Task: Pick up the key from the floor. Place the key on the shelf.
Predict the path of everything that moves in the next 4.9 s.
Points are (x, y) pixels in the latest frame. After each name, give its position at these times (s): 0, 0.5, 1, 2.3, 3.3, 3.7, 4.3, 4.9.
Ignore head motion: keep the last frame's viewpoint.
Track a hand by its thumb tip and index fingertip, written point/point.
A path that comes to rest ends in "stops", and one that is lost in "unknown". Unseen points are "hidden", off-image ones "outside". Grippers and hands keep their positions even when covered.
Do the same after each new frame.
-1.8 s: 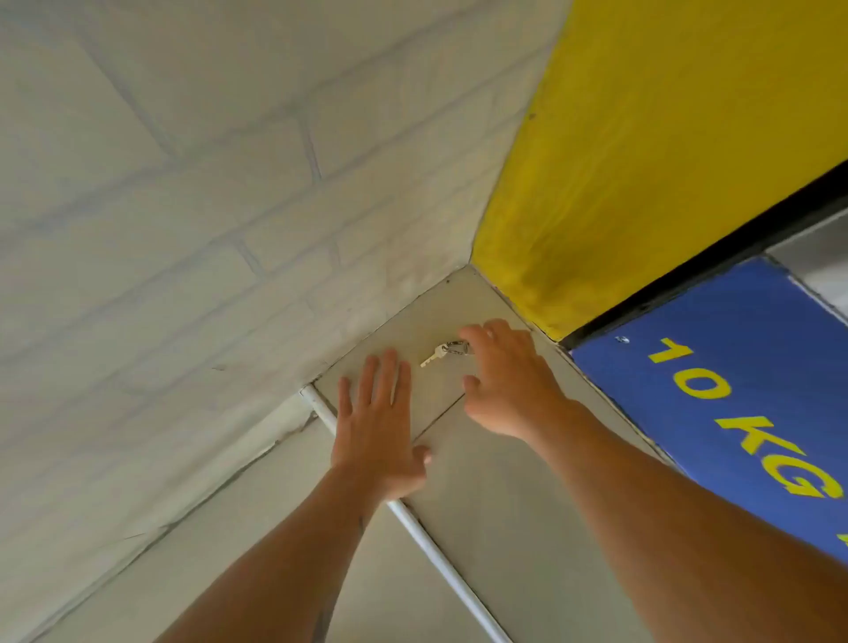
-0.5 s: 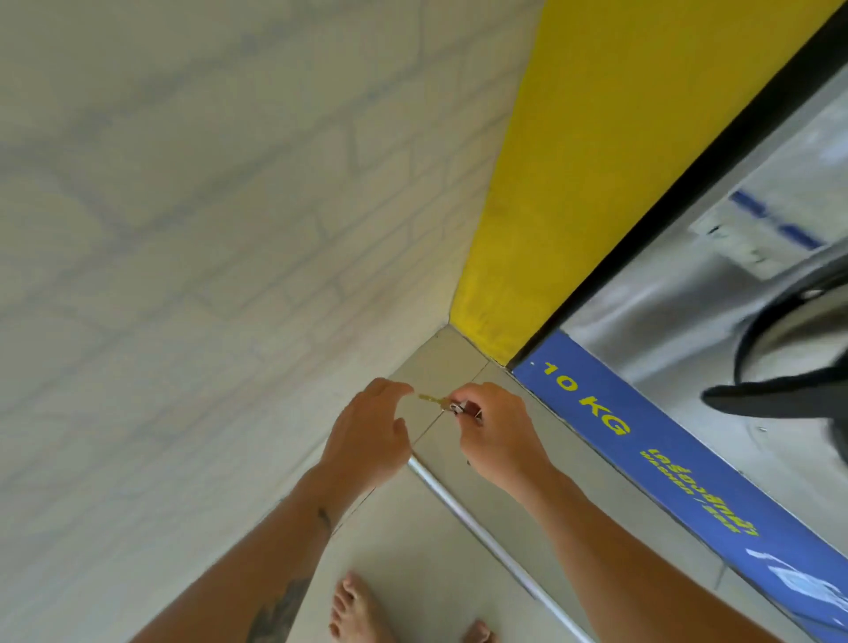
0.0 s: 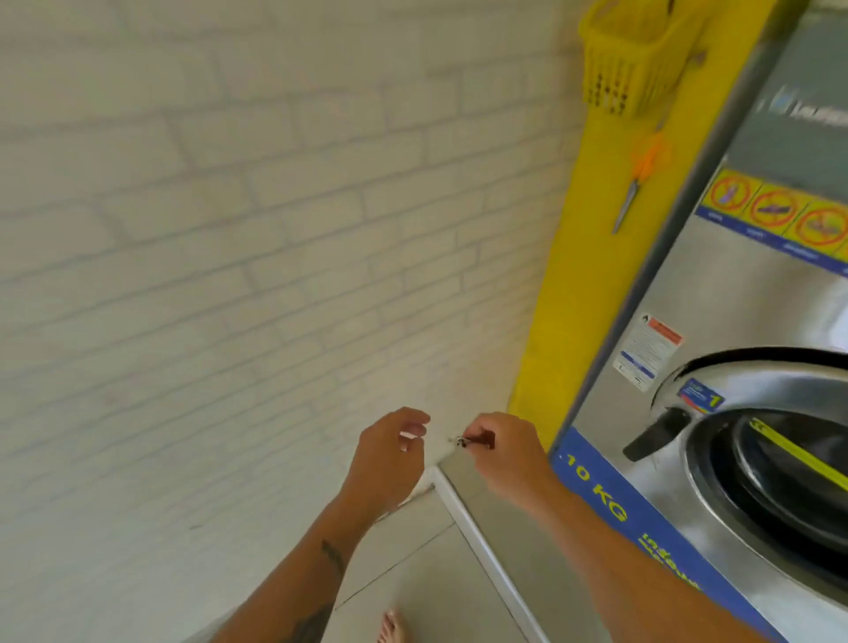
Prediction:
metal keys on a ring: (460, 441) outside hidden hidden hidden hidden hidden hidden
left hand: (408, 441)/(432, 423) outside unknown
right hand: (472, 446)/(462, 448) outside unknown

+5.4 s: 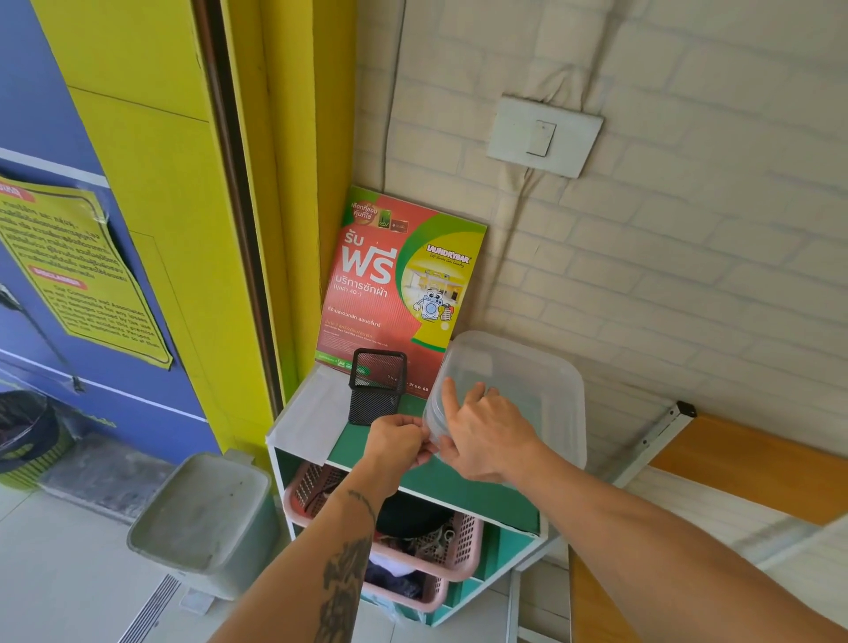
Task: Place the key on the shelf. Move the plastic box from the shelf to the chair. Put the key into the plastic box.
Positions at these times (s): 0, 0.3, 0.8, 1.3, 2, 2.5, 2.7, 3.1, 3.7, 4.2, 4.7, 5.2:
clear plastic box lid: (507, 395) (508, 393) (529, 384) (530, 382) (530, 389) (663, 467) (689, 540) (653, 627) (618, 633) (609, 637) stops
left hand: (424, 433)/(428, 433) (423, 435)/(428, 435) (424, 436)/(430, 434) (471, 362)/(470, 379) (480, 391)/(478, 364) (664, 487)/(658, 464) (708, 574)/(680, 538) (662, 639)/(649, 625) outside/(604, 627) (673, 619)/(667, 597) (620, 537)/(626, 517) (424, 451)/(422, 430)
right hand: (442, 433)/(450, 375) (453, 421)/(457, 370) (487, 406)/(485, 377) (500, 420)/(499, 388) (608, 426)/(611, 401) (783, 547)/(797, 498) (827, 624)/(827, 568) outside/(759, 631) outside/(694, 639) outside/(726, 596) (686, 541)/(665, 489) (566, 435)/(585, 398)

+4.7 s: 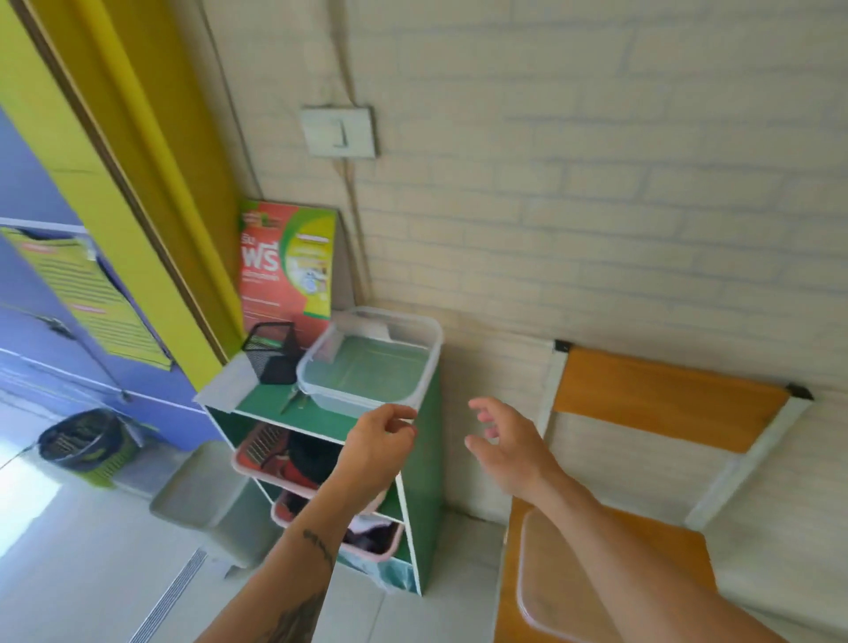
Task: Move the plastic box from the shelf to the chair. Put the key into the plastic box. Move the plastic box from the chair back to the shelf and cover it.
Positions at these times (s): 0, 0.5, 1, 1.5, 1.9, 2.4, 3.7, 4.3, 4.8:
metal keys on a ring: (294, 398) (294, 398) (301, 397) (285, 386) (300, 320) (369, 374) (371, 384) stops
clear plastic box lid: (576, 583) (576, 583) (576, 583) (576, 583) (576, 583) (576, 583) (576, 583) (567, 587) (578, 564)
left hand: (403, 432)/(414, 417) (281, 387)/(289, 374) (305, 399)/(295, 384) (282, 389)/(292, 378) (300, 320)/(313, 314) (352, 352)/(367, 336) (529, 478)/(533, 463) (548, 592)/(535, 554) (546, 543)/(537, 508)
right hand: (466, 434)/(467, 399) (396, 366)/(423, 337) (412, 395)/(431, 340) (413, 396)/(436, 339) (413, 394)/(435, 340) (411, 391)/(437, 339) (603, 531)/(611, 506) (624, 619)/(628, 603) (632, 596)/(640, 585)

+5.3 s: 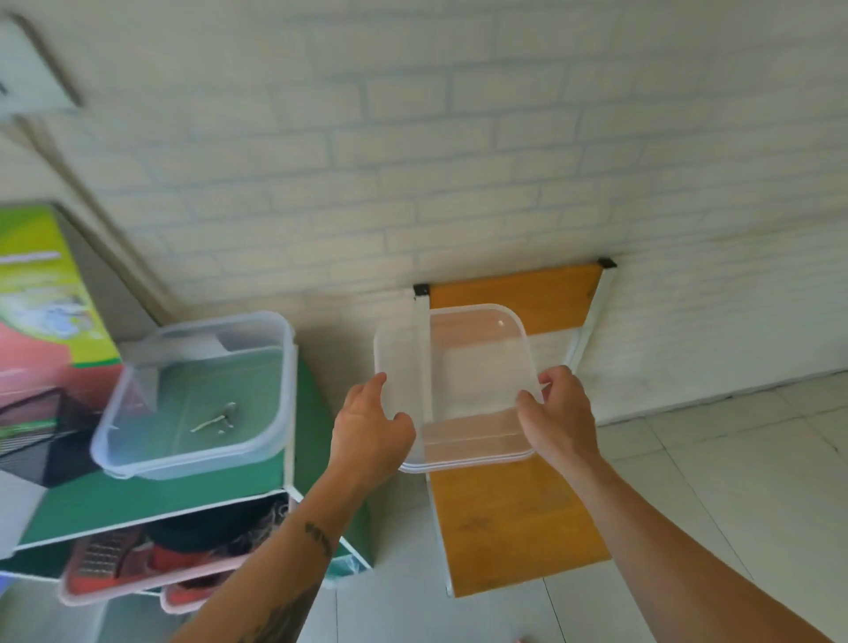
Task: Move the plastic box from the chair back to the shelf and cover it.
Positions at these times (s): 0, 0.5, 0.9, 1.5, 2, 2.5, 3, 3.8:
clear plastic box lid: (458, 387) (214, 367) (126, 387) (140, 394) (146, 395) (164, 387) (165, 390) (182, 386)
left hand: (398, 413)/(382, 369) (164, 378)/(173, 331) (69, 412)/(85, 365) (103, 434)/(110, 390) (123, 423)/(124, 381) (166, 390)/(155, 354) (162, 383)/(161, 354) (192, 358)/(184, 321)
right hand: (523, 393)/(538, 378) (358, 351)/(372, 339) (257, 383)/(265, 336) (255, 397)/(263, 363) (245, 390)/(255, 348) (206, 397)/(206, 350) (203, 394)/(205, 351) (203, 366)/(207, 320)

